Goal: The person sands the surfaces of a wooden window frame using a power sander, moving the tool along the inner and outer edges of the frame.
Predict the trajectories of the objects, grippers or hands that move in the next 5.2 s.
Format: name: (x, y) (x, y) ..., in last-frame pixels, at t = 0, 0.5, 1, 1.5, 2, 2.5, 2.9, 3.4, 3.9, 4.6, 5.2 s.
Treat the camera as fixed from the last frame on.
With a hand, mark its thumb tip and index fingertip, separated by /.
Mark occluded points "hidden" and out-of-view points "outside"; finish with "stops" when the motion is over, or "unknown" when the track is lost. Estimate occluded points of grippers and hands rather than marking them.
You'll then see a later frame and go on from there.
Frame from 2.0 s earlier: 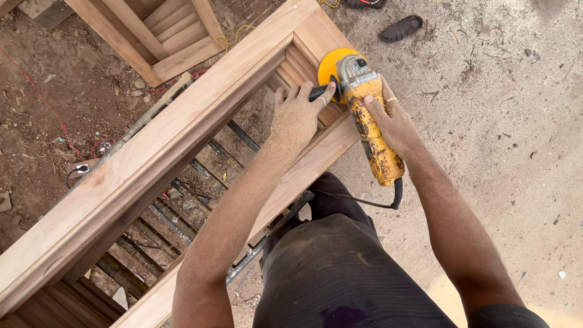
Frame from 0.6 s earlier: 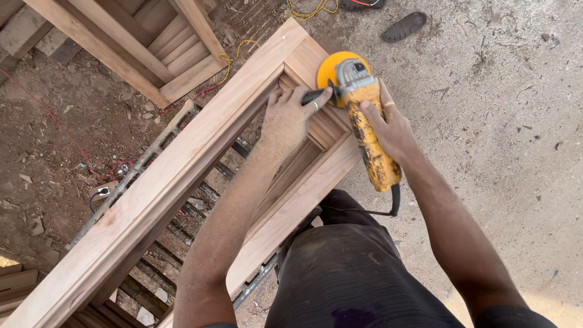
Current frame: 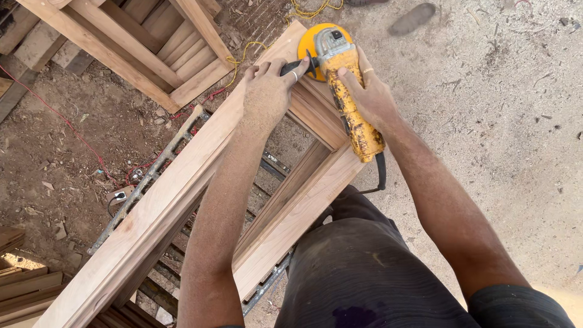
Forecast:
yellow power sander: (346, 87) (378, 123) (396, 150) (425, 184) (419, 170) (424, 165) (427, 184) (371, 107) (257, 117) (296, 92) (366, 107)
left hand: (289, 84)/(306, 60) (322, 121)/(343, 97) (343, 144)/(361, 124) (365, 187)/(389, 163) (367, 169)/(384, 145) (366, 171)/(387, 144) (365, 190)/(385, 166) (315, 110)/(331, 85) (212, 142)/(210, 121) (244, 101)/(249, 76) (313, 104)/(329, 81)
right hand: (342, 73)/(363, 49) (379, 110)/(397, 85) (399, 138)/(415, 115) (426, 177)/(440, 153) (423, 164)/(437, 141) (428, 163)/(441, 139) (426, 180)/(437, 152) (370, 95)/(385, 69) (250, 114)/(258, 83) (284, 76)/(297, 45) (365, 91)/(380, 69)

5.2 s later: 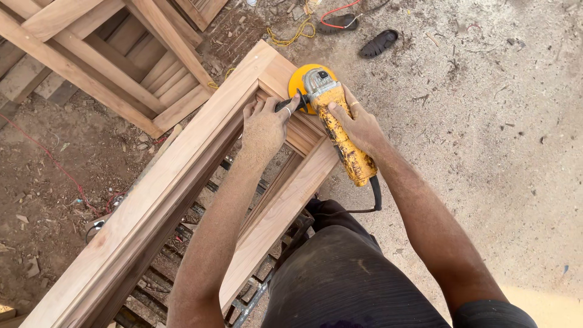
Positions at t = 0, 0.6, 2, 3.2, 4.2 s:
yellow power sander: (334, 119) (362, 143) (314, 227) (292, 247) (480, 157)
left hand: (284, 118)/(298, 96) (309, 137)/(324, 117) (277, 258)/(271, 233) (264, 287)/(255, 268) (421, 165)/(435, 139)
right hand: (331, 104)/(346, 83) (360, 131)/(375, 109) (305, 227)/(303, 190) (287, 256)/(279, 215) (479, 153)/(470, 135)

